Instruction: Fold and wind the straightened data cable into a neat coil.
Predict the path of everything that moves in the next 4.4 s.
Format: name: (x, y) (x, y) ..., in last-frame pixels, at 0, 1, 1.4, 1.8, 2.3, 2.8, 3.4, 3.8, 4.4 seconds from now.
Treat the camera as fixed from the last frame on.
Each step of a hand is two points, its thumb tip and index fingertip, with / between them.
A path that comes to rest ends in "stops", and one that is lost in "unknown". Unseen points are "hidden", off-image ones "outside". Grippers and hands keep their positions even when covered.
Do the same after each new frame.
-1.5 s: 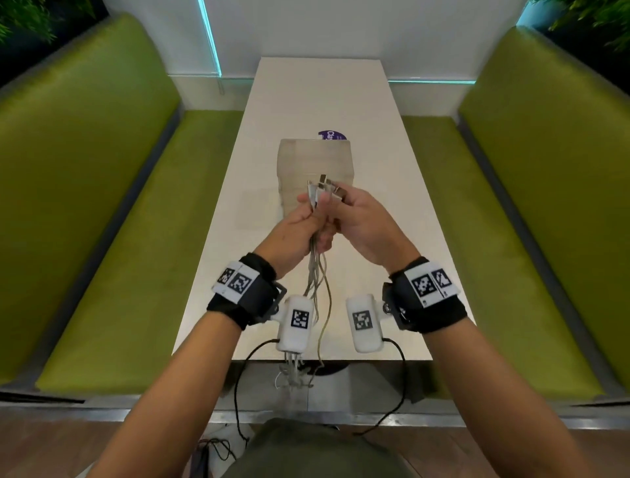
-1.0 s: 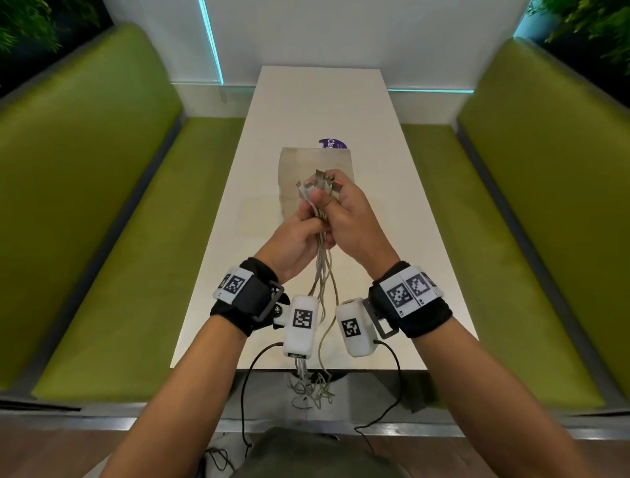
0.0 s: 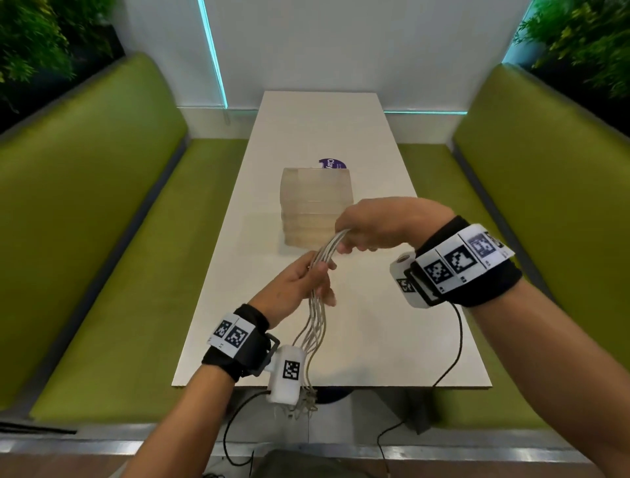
bunch of white data cables: (318, 291) (315, 282) (319, 278) (321, 294) (337, 263) (351, 267) (320, 297) (322, 313) (334, 308)
left hand: (329, 260)/(336, 265) (307, 220)/(326, 217) (312, 218)/(323, 228) (325, 225)/(330, 243) (336, 280)/(337, 269) (335, 287)/(338, 306) (287, 255)/(340, 311) (342, 291)/(337, 321) (340, 306)/(328, 327)
right hand: (337, 243)/(346, 249) (304, 266)/(314, 281) (306, 271)/(304, 296) (310, 274)/(316, 299) (328, 251)/(324, 270) (355, 234)/(343, 249) (347, 288)/(348, 300) (337, 305)/(338, 317) (331, 321)/(337, 327)

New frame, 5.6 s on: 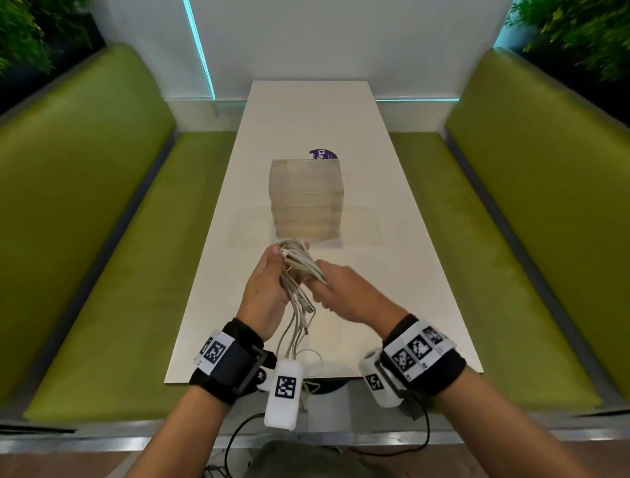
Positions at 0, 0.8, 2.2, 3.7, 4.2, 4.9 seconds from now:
bunch of white data cables: (297, 276) (301, 288) (343, 240) (402, 196) (467, 155) (365, 199)
left hand: (278, 249)/(301, 245) (312, 254)/(304, 260) (314, 299)/(318, 324) (322, 300)/(330, 288) (287, 324)/(288, 326) (346, 267)/(351, 276)
right hand: (302, 275)/(310, 285) (294, 307)/(290, 312) (324, 243)/(316, 254) (386, 177)/(378, 190) (449, 136)/(436, 147) (345, 191)/(340, 208)

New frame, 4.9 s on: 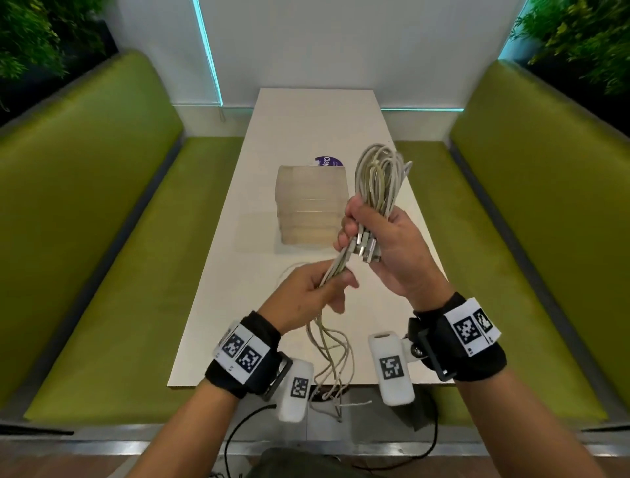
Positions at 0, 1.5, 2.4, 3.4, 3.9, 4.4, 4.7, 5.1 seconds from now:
bunch of white data cables: (372, 207) (322, 284) (320, 311) (302, 285) (304, 292) (308, 279) (339, 258) (374, 234)
left hand: (352, 274)/(357, 283) (298, 248)/(336, 298) (335, 325)/(331, 334) (282, 257)/(290, 243) (313, 267)/(299, 260) (328, 282)/(301, 248) (329, 302)/(339, 317) (314, 304)/(310, 326)
right hand: (353, 200)/(348, 216) (340, 290)/(339, 290) (327, 329)/(338, 321) (286, 314)/(303, 296) (293, 313)/(300, 316) (295, 294)/(306, 313) (319, 259)/(324, 286) (349, 234)/(348, 255)

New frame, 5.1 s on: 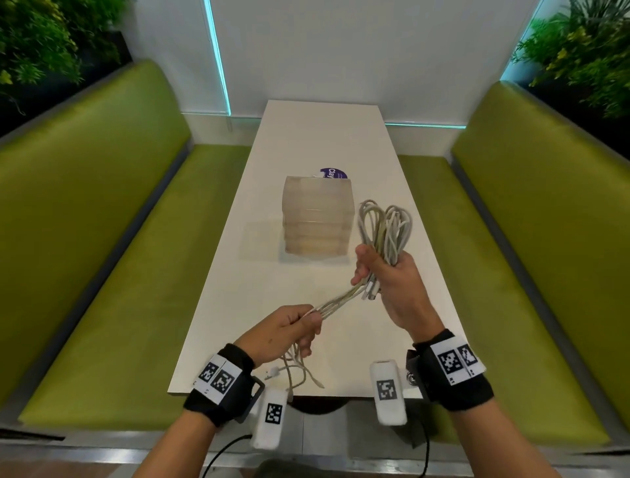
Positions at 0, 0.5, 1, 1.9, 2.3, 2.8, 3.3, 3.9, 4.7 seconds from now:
bunch of white data cables: (382, 246) (331, 295) (321, 344) (326, 300) (335, 271) (315, 287) (312, 294) (310, 296) (335, 279)
left hand: (320, 313)/(315, 335) (321, 305)/(318, 323) (330, 302)/(336, 338) (326, 317)/(328, 315) (297, 291)/(322, 314) (285, 272)/(305, 271) (293, 263)/(301, 259) (325, 278)/(309, 262) (298, 299)/(293, 286)
right hand: (358, 246)/(356, 266) (331, 323)/(336, 320) (340, 339)/(335, 336) (331, 316)/(338, 313) (331, 288)/(341, 292) (304, 303)/(312, 302) (300, 315)/(307, 315) (300, 316)/(300, 317) (320, 290)/(327, 297)

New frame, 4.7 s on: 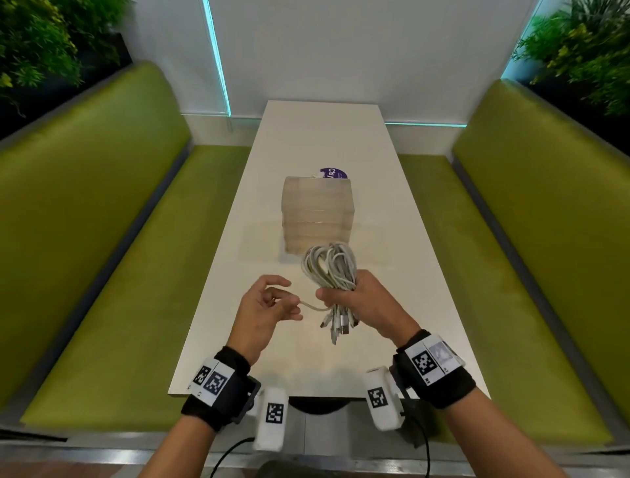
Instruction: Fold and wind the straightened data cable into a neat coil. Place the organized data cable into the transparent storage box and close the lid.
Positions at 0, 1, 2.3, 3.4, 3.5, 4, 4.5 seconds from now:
bunch of white data cables: (334, 280) (299, 306) (263, 283) (276, 291) (276, 291) (275, 292) (290, 315)
transparent storage box: (318, 214) (318, 214) (318, 264) (325, 276) stops
clear drawer with yellow handle: (311, 243) (311, 243) (320, 307) (322, 334) (322, 351) (320, 363) (312, 371)
left hand: (297, 299)/(291, 287) (320, 292)/(311, 274) (287, 266)/(269, 266) (301, 279)/(286, 274) (301, 279)/(287, 274) (300, 279)/(284, 275) (298, 286)/(303, 281)
right hand: (319, 290)/(326, 298) (290, 325)/(284, 319) (325, 299)/(323, 262) (323, 364)/(320, 349) (324, 378)/(321, 371) (323, 395)/(318, 379) (277, 348)/(279, 302)

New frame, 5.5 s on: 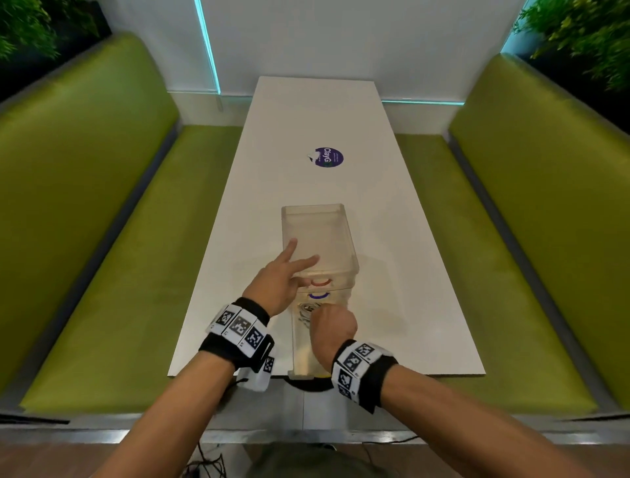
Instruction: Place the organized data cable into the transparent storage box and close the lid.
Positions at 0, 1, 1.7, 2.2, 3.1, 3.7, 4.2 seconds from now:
bunch of white data cables: (308, 314) (303, 324) (297, 316) (308, 316) (308, 317) (303, 309) (298, 304)
clear drawer with yellow handle: (310, 345) (314, 339) (311, 320) (313, 324) (312, 323) (314, 314) (311, 307)
right hand: (327, 328)/(324, 326) (288, 387)/(309, 310) (306, 371)/(304, 319) (338, 351)/(336, 340) (333, 349)/(323, 319) (343, 335)/(321, 317) (323, 323)/(313, 312)

